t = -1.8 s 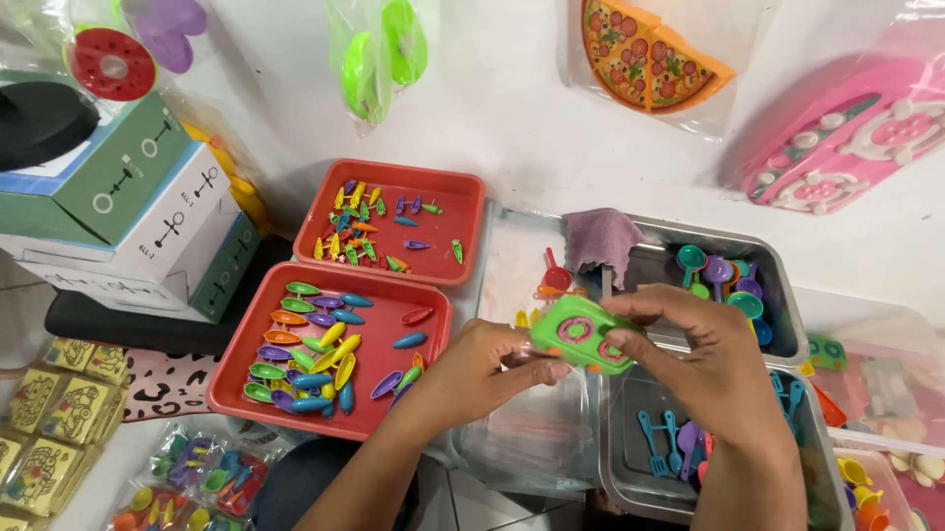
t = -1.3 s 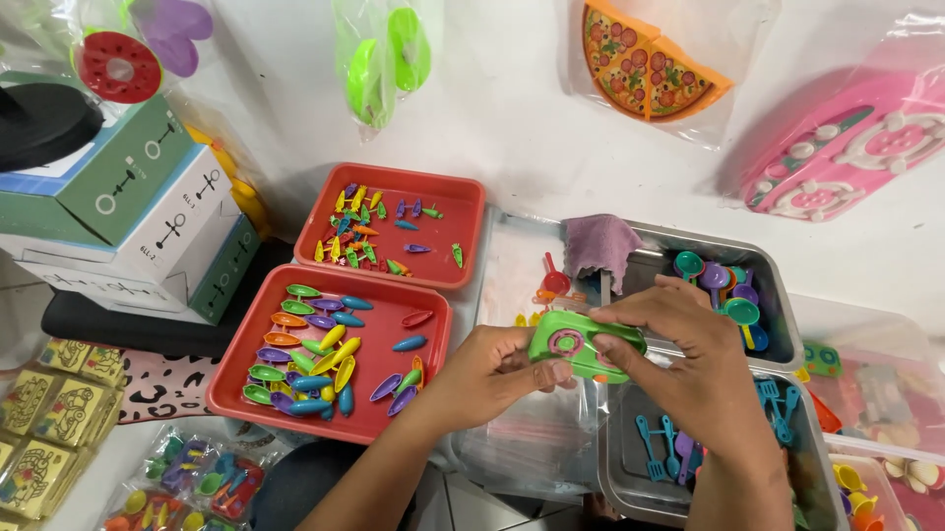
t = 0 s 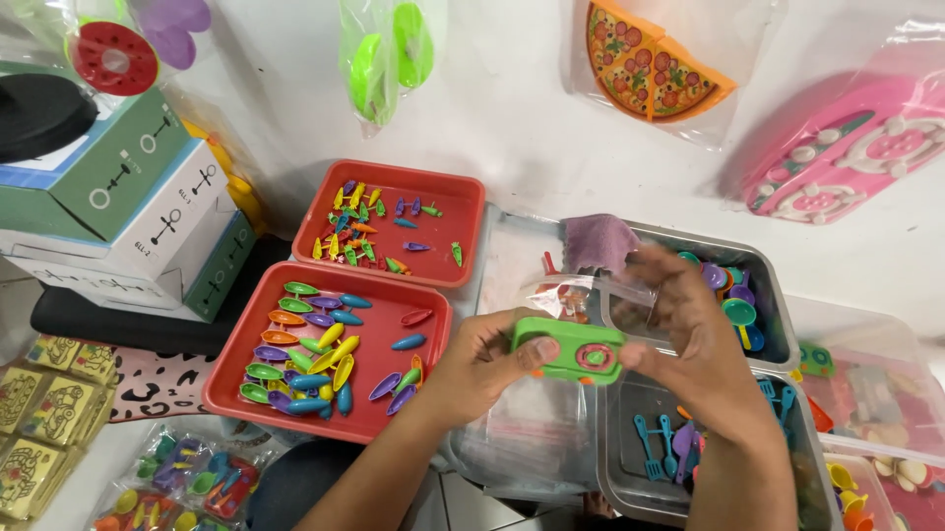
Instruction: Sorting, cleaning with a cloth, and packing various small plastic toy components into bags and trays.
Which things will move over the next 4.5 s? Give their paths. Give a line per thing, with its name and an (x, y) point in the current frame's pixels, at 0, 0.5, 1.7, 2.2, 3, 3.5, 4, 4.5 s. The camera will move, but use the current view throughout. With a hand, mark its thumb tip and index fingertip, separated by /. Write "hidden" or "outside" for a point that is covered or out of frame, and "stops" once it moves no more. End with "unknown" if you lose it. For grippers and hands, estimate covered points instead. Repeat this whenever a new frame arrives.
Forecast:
green toy stove: (569, 350) (576, 356) (574, 357) (570, 359) (558, 354) (566, 348) (541, 431) (517, 414)
clear plastic zip bag: (579, 317) (590, 314) (658, 262) (616, 241) (579, 294) (575, 289) (521, 337) (529, 344)
left hand: (547, 350)/(557, 345) (565, 383)/(573, 355) (565, 378)/(578, 346) (554, 393)/(562, 363) (560, 342)/(574, 316) (544, 334)/(549, 331) (500, 291)/(508, 255) (527, 304)/(537, 287)
right hand: (618, 355)/(634, 254) (636, 315)/(640, 297) (616, 336)/(613, 308) (608, 333)/(620, 335) (599, 358)/(602, 355) (598, 354)/(596, 320) (569, 417)/(545, 365) (619, 320)/(620, 285)

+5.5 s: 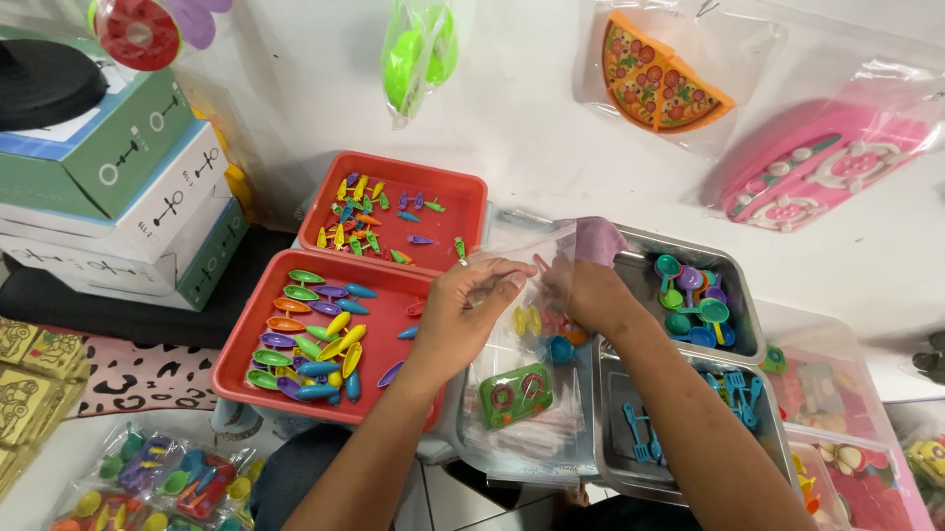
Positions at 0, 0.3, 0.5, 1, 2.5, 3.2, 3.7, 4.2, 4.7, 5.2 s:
green toy stove: (515, 395) (514, 396) (514, 397) (519, 398) (536, 385) (521, 391) (523, 393) (521, 393) (522, 393) (541, 391)
clear plastic zip bag: (526, 324) (524, 324) (524, 324) (522, 338) (542, 348) (535, 349) (542, 343) (539, 345) (539, 348) (566, 349)
orange toy utensil set: (567, 326) (557, 311) (565, 307) (591, 290) (715, 285) (621, 289) (625, 291) (593, 300) (573, 323) (661, 315)
left hand: (525, 278)/(535, 266) (524, 278)/(534, 266) (524, 280)/(533, 269) (517, 275)/(528, 261) (573, 340)/(582, 293) (565, 342)/(571, 282) (574, 340)/(570, 282) (567, 333)/(567, 284) (571, 332)/(573, 287) (584, 363)/(588, 321)
right hand: (550, 306)/(553, 287) (558, 300)/(549, 289) (552, 292)/(556, 280) (601, 281)/(603, 253) (653, 302)/(675, 285) (627, 303)/(647, 281) (617, 290)/(639, 277) (601, 302)/(620, 265) (574, 305)/(578, 284) (624, 330)/(627, 308)

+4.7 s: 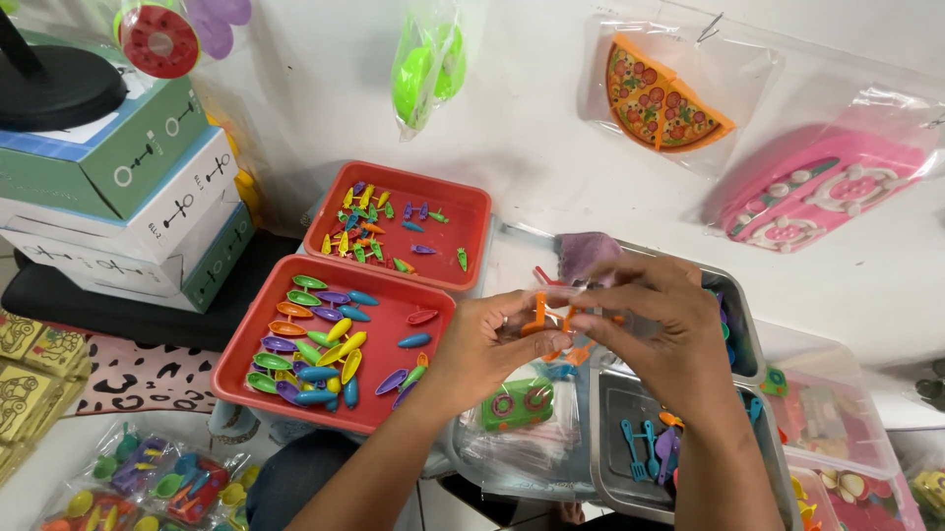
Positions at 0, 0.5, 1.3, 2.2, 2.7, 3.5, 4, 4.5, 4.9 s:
green toy stove: (517, 403) (536, 401) (571, 394) (568, 390) (571, 372) (579, 376) (581, 372) (587, 376) (584, 367)
clear plastic zip bag: (534, 358) (562, 360) (605, 339) (615, 312) (629, 295) (650, 272) (639, 284) (621, 325) (618, 321)
orange toy utensil set: (558, 327) (605, 334) (621, 332) (602, 341) (612, 320) (613, 322) (594, 342) (610, 324) (608, 313)
left hand: (566, 343)/(570, 299) (579, 375)/(584, 333) (611, 385)/(607, 330) (585, 378)/(592, 367) (590, 387)/(598, 370) (588, 390)/(597, 368) (589, 379)/(577, 377) (590, 385)/(585, 374) (582, 378)/(584, 367)
right hand: (571, 316)/(575, 296) (620, 343)/(622, 321) (631, 328)/(634, 315) (630, 324)/(634, 296) (630, 316)/(639, 302) (630, 314)/(633, 299) (631, 325)/(632, 319) (600, 352)/(606, 332) (594, 328)/(605, 322)

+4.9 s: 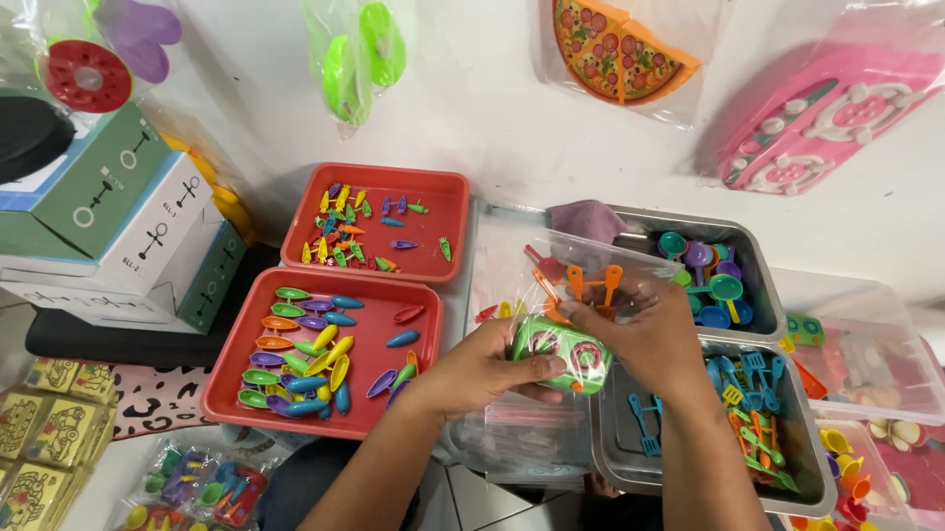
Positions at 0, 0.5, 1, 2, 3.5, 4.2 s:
orange toy utensil set: (582, 295) (580, 298) (577, 313) (572, 315) (566, 317) (557, 322)
left hand: (558, 368)/(563, 356) (559, 372)/(564, 350) (555, 363)/(563, 336) (550, 380)/(554, 344) (552, 373)/(558, 333) (553, 370)/(559, 342)
right hand: (569, 313)/(582, 304) (566, 321)/(578, 304) (622, 294)/(620, 282) (609, 312)/(617, 290) (611, 325)/(613, 314) (619, 310)/(620, 297)

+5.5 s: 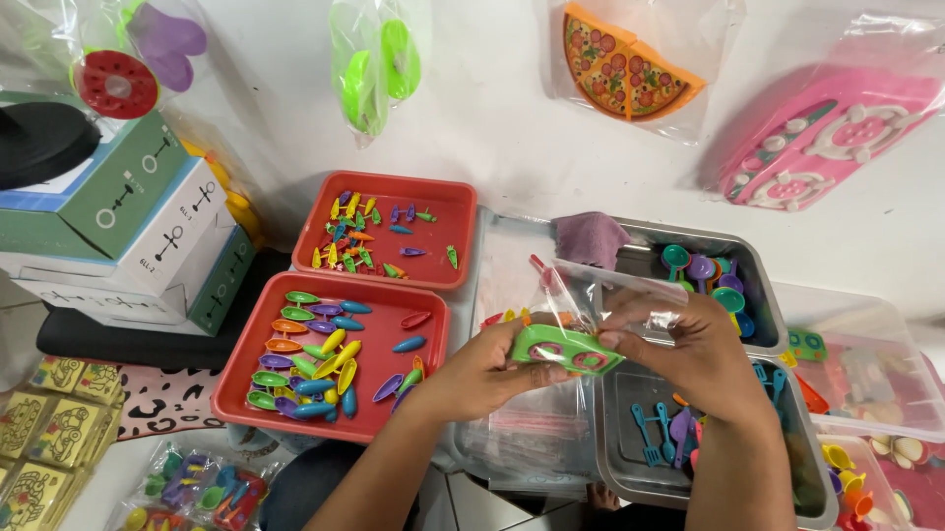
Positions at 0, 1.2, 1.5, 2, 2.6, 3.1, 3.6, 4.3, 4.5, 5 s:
green toy stove: (567, 351) (518, 399) (488, 370) (466, 374) (484, 383) (513, 379) hidden hidden hidden hidden
clear plastic zip bag: (594, 310) (516, 321) (520, 303) (497, 300) (518, 303) (553, 316) (586, 333) (591, 347) stops
yellow joined toy vegetable halves: (514, 314) (514, 314) (541, 300) (591, 273) (659, 237) (668, 284) (634, 330) (600, 350) (611, 332) (634, 324)
left hand: (557, 379)/(571, 343) (507, 307)/(514, 286) (513, 306)/(522, 282) (494, 291)/(503, 273) (506, 297)/(519, 269) (546, 327)/(542, 280) (590, 364)/(591, 331) (591, 371)/(595, 327) (581, 362)/(590, 315) (587, 370)/(581, 320)
right hand: (609, 338)/(607, 328) (596, 315)/(541, 321) (527, 310)/(519, 296) (516, 309)/(528, 293) (767, 234)/(674, 230) (684, 296)/(700, 251) (651, 355)/(655, 326) (618, 369)/(597, 331) (629, 343)/(624, 310) (647, 331)/(654, 302)

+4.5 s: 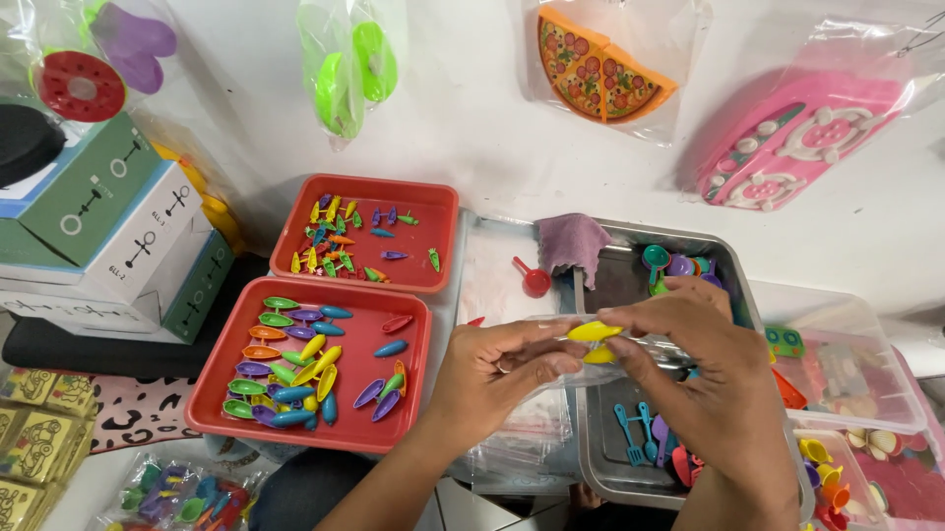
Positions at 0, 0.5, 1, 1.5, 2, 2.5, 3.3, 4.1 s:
green toy stove: hidden hidden hidden hidden hidden (528, 404) (535, 394) (543, 388)
clear plastic zip bag: (583, 354) (579, 351) (578, 358) (560, 351) (555, 354) (553, 342) (586, 307) (596, 300)
yellow joined toy vegetable halves: (595, 341) (618, 332) (614, 328) (603, 337) (590, 359) (563, 314) (559, 297) (554, 334)
left hand: (566, 370)/(574, 323) (572, 379)/(565, 328) (578, 388)/(556, 366) (580, 385)/(574, 319) (578, 378)/(577, 320) (547, 356)/(539, 304) (559, 366)/(566, 353) (555, 368)/(564, 353)
right hand: (613, 351)/(608, 318) (631, 339)/(637, 310) (624, 342)/(637, 310) (613, 349)/(613, 318) (600, 372)/(587, 339) (563, 351)/(567, 337) (585, 330)/(582, 291) (577, 336)/(572, 305)

